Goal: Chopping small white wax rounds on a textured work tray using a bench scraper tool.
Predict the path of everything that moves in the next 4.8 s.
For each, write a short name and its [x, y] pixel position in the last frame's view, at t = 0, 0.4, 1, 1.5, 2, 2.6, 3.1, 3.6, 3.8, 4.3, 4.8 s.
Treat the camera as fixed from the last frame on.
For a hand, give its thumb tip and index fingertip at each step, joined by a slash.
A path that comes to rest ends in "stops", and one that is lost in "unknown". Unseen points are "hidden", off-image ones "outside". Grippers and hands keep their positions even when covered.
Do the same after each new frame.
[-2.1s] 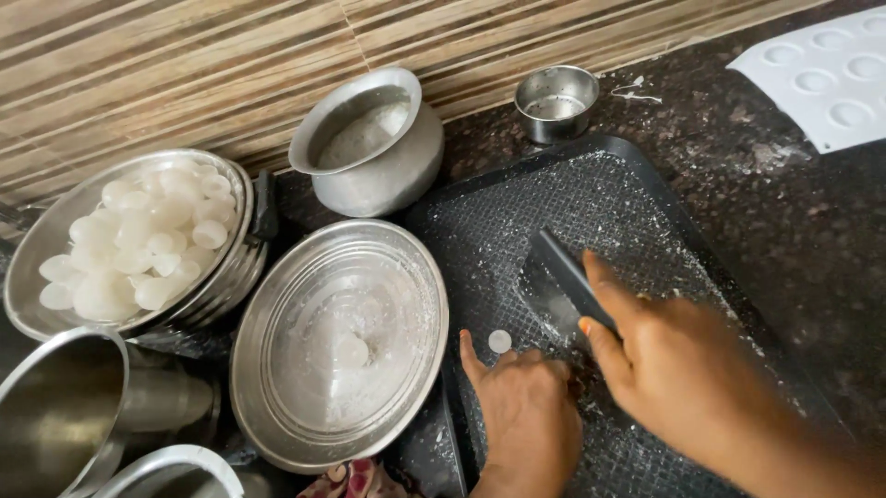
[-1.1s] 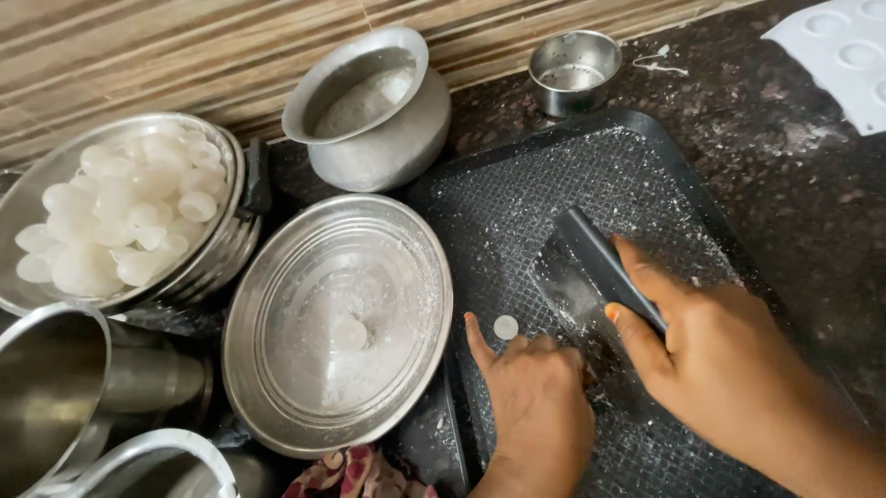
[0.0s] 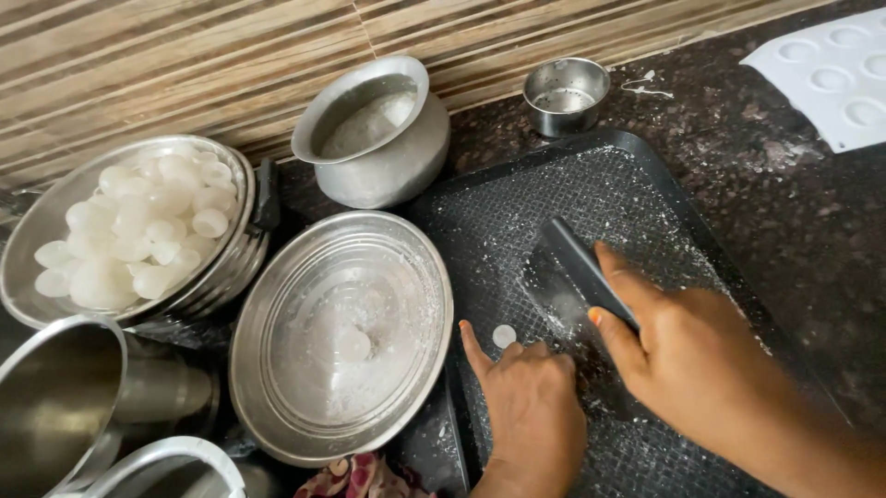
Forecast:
steel bench scraper with black handle: [588, 307] [554, 294] [562, 273] [612, 287] [619, 307] [611, 306] [587, 283] [613, 298] [606, 298] [590, 274] [608, 295]
left hand: [547, 389]/[562, 399] [560, 381]/[562, 379] [551, 383]/[564, 388] [567, 377]/[564, 384] [572, 384]/[566, 379] [570, 375]/[576, 373] [554, 374]/[570, 382] [565, 374]/[581, 373] [566, 374]/[580, 369] [559, 374]/[572, 376] [559, 366]/[575, 370]
right hand: [592, 319]/[607, 247] [575, 338]/[580, 258] [574, 277]/[577, 215] [625, 299]/[630, 228] [624, 317]/[635, 238] [615, 317]/[627, 249] [601, 295]/[617, 235] [618, 306]/[632, 247] [610, 309]/[627, 252] [597, 277]/[615, 218] [612, 297]/[628, 235]

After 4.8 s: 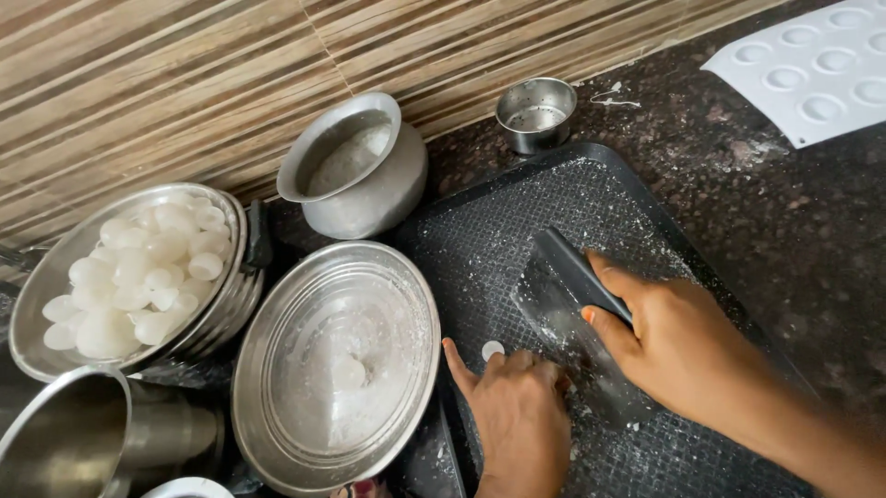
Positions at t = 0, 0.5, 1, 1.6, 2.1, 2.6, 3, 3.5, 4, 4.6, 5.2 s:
steel bench scraper with black handle: [581, 313] [577, 313] [562, 301] [635, 291] [643, 317] [610, 344] [583, 332] [550, 314] [590, 340] [576, 336] [545, 311]
small white wax round: [493, 350] [493, 350] [493, 350] [510, 363] [495, 372] [478, 382] stops
left hand: [543, 384]/[559, 387] [543, 387]/[556, 387] [532, 392]/[547, 389] [511, 381]/[510, 356] [549, 405]/[555, 385] [578, 415]/[562, 397] [576, 405]/[558, 401] [574, 408]/[562, 400] [568, 413]/[559, 404] [550, 406]/[564, 399] [549, 401]/[563, 398]
right hand: [584, 314]/[595, 253] [580, 325]/[588, 259] [571, 313]/[578, 251] [655, 289]/[660, 211] [659, 310]/[670, 235] [610, 342]/[617, 267] [593, 352]/[599, 284] [561, 330]/[562, 268] [596, 344]/[600, 266] [588, 360]/[596, 284] [548, 328]/[558, 267]

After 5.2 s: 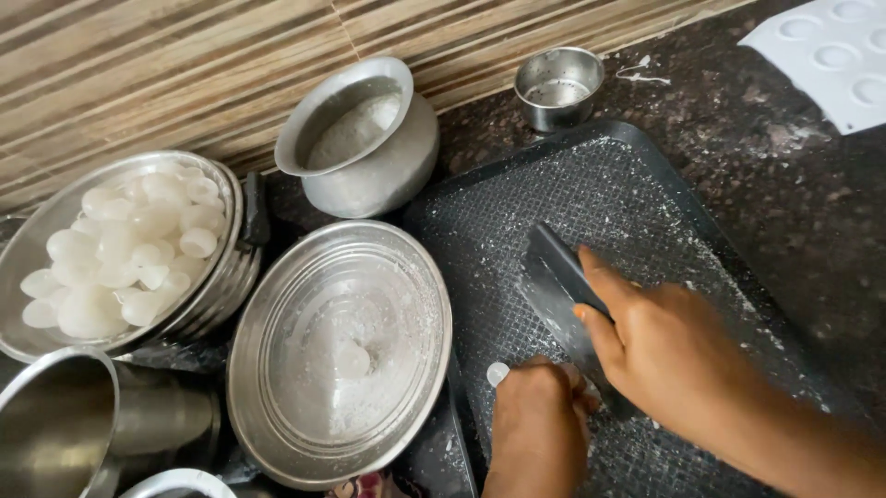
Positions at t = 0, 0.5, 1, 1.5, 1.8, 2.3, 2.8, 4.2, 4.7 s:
steel bench scraper with black handle: [574, 304] [644, 313] [642, 339] [659, 323] [672, 329] [613, 331] [638, 353] [632, 345] [599, 313]
white wax piece: [584, 386] [592, 392] [595, 393] [606, 399] [582, 387] [589, 391] [588, 388] [590, 385] [595, 386]
left hand: [573, 398]/[589, 395] [591, 402]/[586, 394] [589, 401]/[583, 395] [609, 412]/[594, 388] [596, 406]/[573, 382] [592, 408]/[578, 388] [592, 406]/[572, 391] [590, 402]/[585, 394] [594, 402]/[587, 391]
right hand: [579, 322]/[590, 256] [651, 314]/[655, 233] [642, 336]/[653, 265] [676, 329]/[684, 245] [690, 327]/[706, 243] [626, 352]/[624, 275] [654, 359]/[658, 280] [649, 358]/[657, 288] [612, 327]/[622, 259]

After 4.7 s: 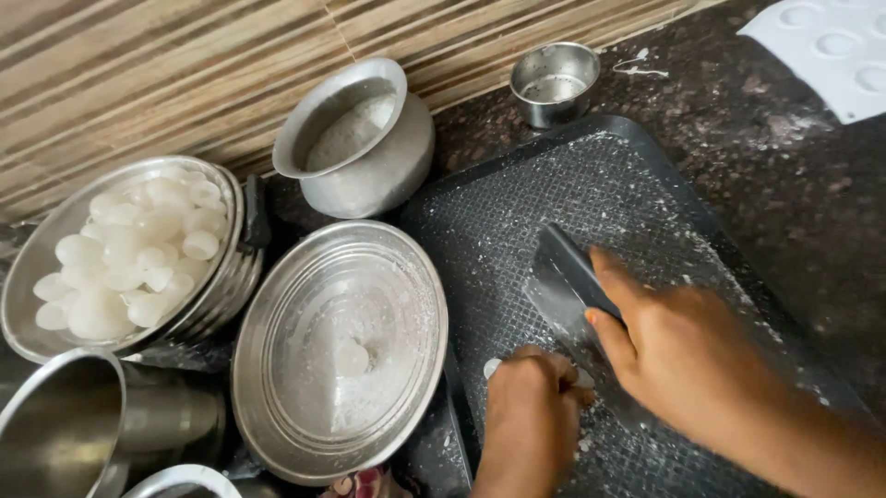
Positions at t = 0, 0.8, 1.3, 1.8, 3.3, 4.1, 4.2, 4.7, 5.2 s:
steel bench scraper with black handle: [584, 307] [603, 315] [560, 288] [603, 322] [590, 318] [580, 309] [565, 304] [540, 277] [589, 314]
left hand: [581, 394]/[575, 384] [571, 386]/[575, 383] [568, 386]/[575, 382] [578, 393]/[576, 388] [570, 388]/[577, 385] [560, 385]/[575, 378] [558, 385]/[576, 377] [563, 381]/[576, 377] [573, 383]/[573, 380]
right hand: [596, 320]/[606, 254] [606, 316]/[620, 249] [579, 297]/[587, 239] [611, 331]/[623, 257] [602, 342]/[611, 264] [588, 337]/[600, 258] [582, 339]/[590, 255] [554, 285]/[559, 222] [600, 320]/[609, 243]

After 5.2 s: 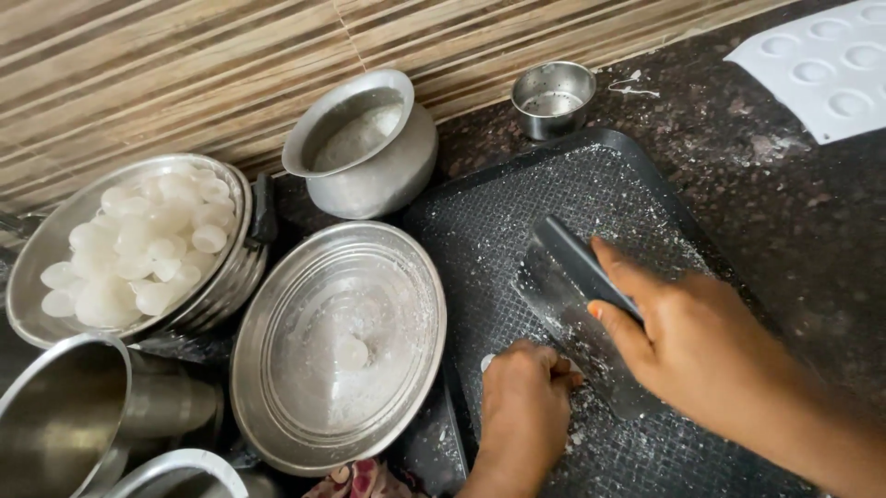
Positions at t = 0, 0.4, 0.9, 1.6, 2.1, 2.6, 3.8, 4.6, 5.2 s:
steel bench scraper with black handle: [584, 307] [570, 299] [532, 286] [600, 289] [591, 309] [634, 292] [603, 309] [593, 300] [589, 306]
white wax piece: [572, 368] hidden hidden hidden hidden [579, 360] [585, 380] [582, 373] [579, 368]
left hand: [567, 375]/[567, 373] [557, 375]/[569, 372] [555, 367]/[563, 370] [563, 373]/[567, 372] [561, 371]/[560, 373] [584, 367]/[563, 364] [579, 385]/[579, 378] stops
right hand: [594, 311]/[604, 241] [578, 328]/[587, 252] [548, 336]/[550, 256] [607, 288]/[612, 219] [594, 308]/[598, 242] [646, 289]/[657, 217] [597, 299]/[608, 235] [591, 300]/[598, 234] [590, 320]/[596, 253]

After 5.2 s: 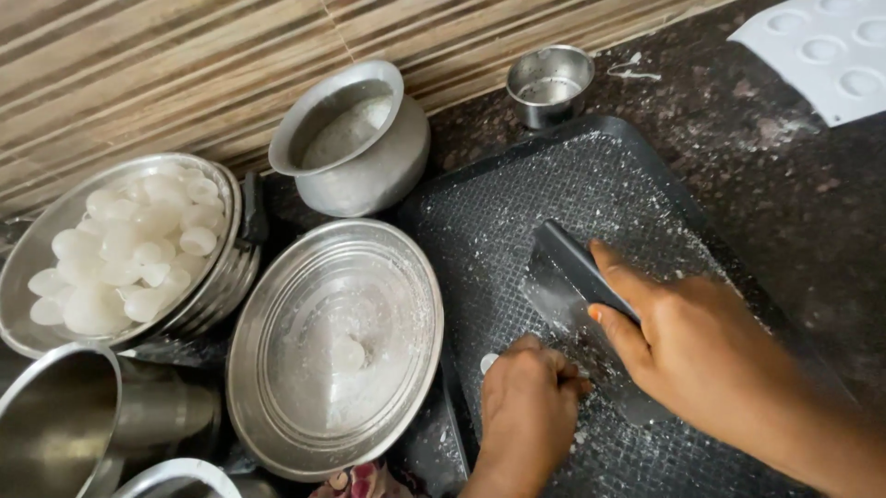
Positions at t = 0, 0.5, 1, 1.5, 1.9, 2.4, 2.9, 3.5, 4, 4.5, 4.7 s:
steel bench scraper with black handle: [590, 310] [589, 307] [595, 314] [592, 318] [567, 299] [526, 280] [578, 306] [572, 309] [604, 306] [581, 319] [550, 292]
left hand: [579, 385]/[575, 382] [580, 386]/[576, 382] [577, 386]/[575, 383] [581, 385]/[573, 384] [575, 384]/[572, 380] [574, 379]/[566, 373] [572, 387]/[573, 378] [553, 395]/[563, 383] [552, 382]/[566, 366] [548, 373]/[559, 369] [546, 373]/[560, 367]
right hand: [591, 324]/[596, 254] [587, 301]/[595, 237] [601, 326]/[607, 255] [599, 329]/[606, 254] [578, 331]/[581, 259] [550, 306]/[543, 247] [592, 328]/[594, 257] [584, 335]/[585, 265] [611, 311]/[620, 248] [588, 337]/[592, 264] [567, 325]/[569, 255]

